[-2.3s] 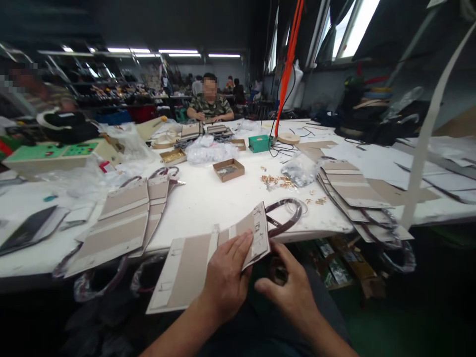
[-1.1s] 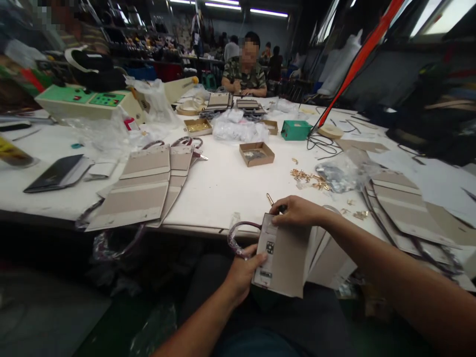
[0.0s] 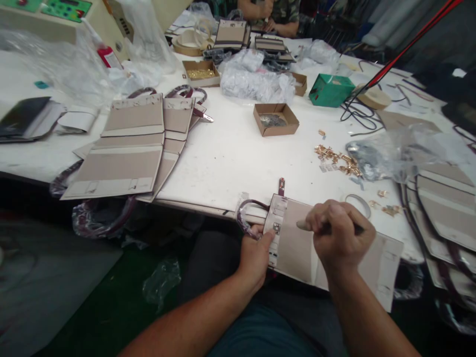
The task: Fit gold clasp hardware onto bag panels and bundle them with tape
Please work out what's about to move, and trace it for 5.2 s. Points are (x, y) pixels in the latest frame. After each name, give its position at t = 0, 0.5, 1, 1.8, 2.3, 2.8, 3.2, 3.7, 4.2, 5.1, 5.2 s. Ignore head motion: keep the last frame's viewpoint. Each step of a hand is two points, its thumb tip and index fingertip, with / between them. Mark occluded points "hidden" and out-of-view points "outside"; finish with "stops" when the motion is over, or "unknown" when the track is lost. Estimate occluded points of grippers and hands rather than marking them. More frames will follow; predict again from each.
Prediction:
beige bag panel with maroon handles: (331, 253) (334, 252) (335, 256) (323, 249) (323, 249) (323, 249) (322, 261) (322, 262) (314, 263) stops
slim metal hand tool: (327, 227) (310, 221) (307, 225) (382, 188) (378, 189) (348, 203) (314, 220) (298, 204) (296, 207) (301, 216) (300, 214)
left hand: (277, 230)/(272, 233) (254, 226)/(241, 208) (275, 217)/(278, 201) (268, 213)/(273, 198) (272, 216)/(278, 200) (277, 224)/(279, 202) (278, 221)/(279, 203) (278, 220)/(279, 203) (276, 208)/(277, 203) (276, 206)/(275, 207) (276, 206)/(275, 207)
right hand: (317, 206)/(314, 225) (287, 205)/(284, 208) (289, 210)/(284, 210) (358, 180)/(353, 182) (359, 186)/(362, 186) unknown

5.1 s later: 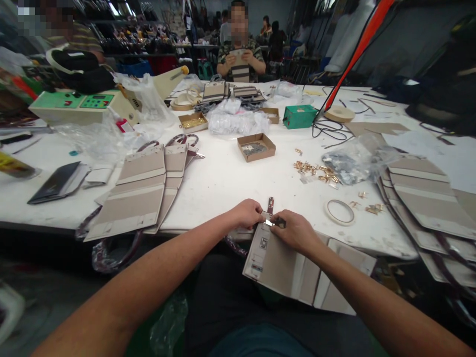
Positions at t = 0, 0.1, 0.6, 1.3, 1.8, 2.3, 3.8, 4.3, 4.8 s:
slim metal hand tool: (287, 227) (286, 225) (287, 226) (284, 227) (288, 229) (289, 229) (269, 200) (258, 201) (272, 206)
small metal backing plate: (269, 222) (268, 221) (269, 222) (269, 221) (268, 221) (268, 224) (252, 216) stops
right hand: (274, 227)/(271, 223) (273, 226)/(271, 222) (273, 228)/(271, 224) (274, 226)/(274, 225) (274, 225)/(270, 224) (275, 226)/(273, 226) (254, 192)/(263, 212) (244, 195)/(255, 213) (264, 189)/(270, 210)

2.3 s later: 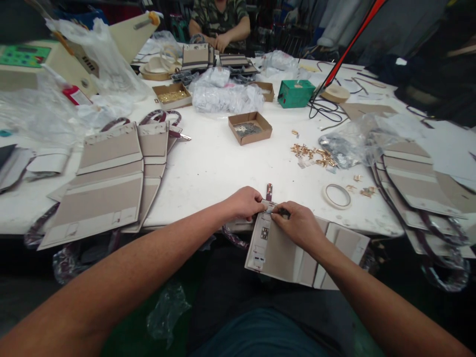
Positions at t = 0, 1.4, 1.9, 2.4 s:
slim metal hand tool: (290, 217) (277, 189) (263, 191) (281, 196)
small metal backing plate: (269, 213) (257, 209) stops
right hand: (275, 215)/(273, 215) (259, 180)/(269, 203) (246, 185)/(259, 205) (270, 177)/(277, 200)

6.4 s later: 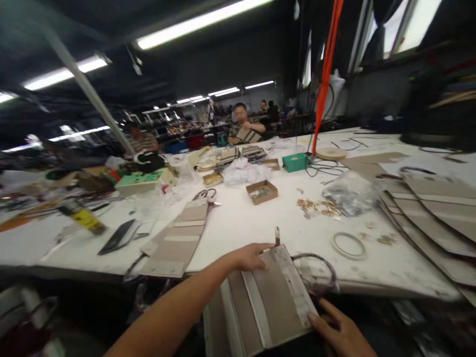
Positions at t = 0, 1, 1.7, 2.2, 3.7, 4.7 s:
beige bag panel with maroon handles: (257, 302) (261, 293) (257, 281) stops
slim metal hand tool: hidden (326, 280) (328, 278) (339, 266) (361, 224) (314, 248)
left hand: (269, 274)/(280, 249) (299, 284)/(298, 262) (302, 277)/(302, 256) (298, 274)/(300, 256) (303, 274)/(302, 255) (304, 277)/(300, 254)
right hand: (313, 314)/(308, 301) (312, 269)/(308, 259) (313, 268)/(309, 258) (321, 257)/(318, 251) (354, 219)/(349, 216) (307, 256)/(305, 258)

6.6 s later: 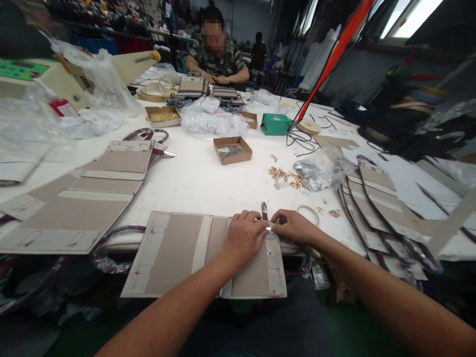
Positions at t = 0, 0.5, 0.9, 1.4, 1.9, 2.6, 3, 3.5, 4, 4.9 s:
slim metal hand tool: (286, 221) (291, 183) (292, 181) (294, 252) (291, 250) (291, 258) (291, 268) (287, 270) (295, 272) (290, 290)
small metal backing plate: hidden (278, 184) (281, 185) (273, 253) (271, 250) (271, 254) stops
left hand: (266, 231)/(269, 227) (263, 234)/(268, 232) (270, 245)/(269, 232) (272, 246)/(270, 234) (270, 241)/(270, 232) (269, 242)/(270, 234) (272, 250)/(271, 236) (270, 256)/(272, 235) stops
right hand: (274, 230)/(273, 227) (283, 184)/(281, 180) (285, 185)/(285, 183) (275, 256)/(276, 258) (273, 252)/(273, 253) (274, 254)/(274, 253) (275, 263)/(272, 256) (274, 263)/(271, 252) (278, 263)/(276, 266) (273, 263)/(280, 257)

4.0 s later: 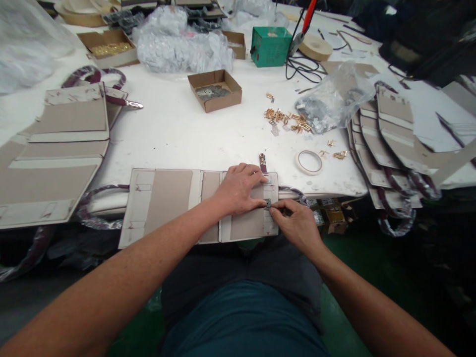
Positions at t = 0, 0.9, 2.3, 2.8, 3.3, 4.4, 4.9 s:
slim metal hand tool: (290, 214) (285, 230) (280, 167) (257, 157) (260, 161) (292, 169) (294, 189)
left hand: (265, 204)/(267, 183) (264, 204)/(267, 183) (255, 175)/(245, 175) unknown
right hand: (273, 209)/(271, 212) (268, 209)/(275, 203) (272, 148)/(277, 170) (238, 139)/(253, 166) (251, 144)/(263, 171) (304, 139)/(301, 165) (325, 155)/(316, 178)

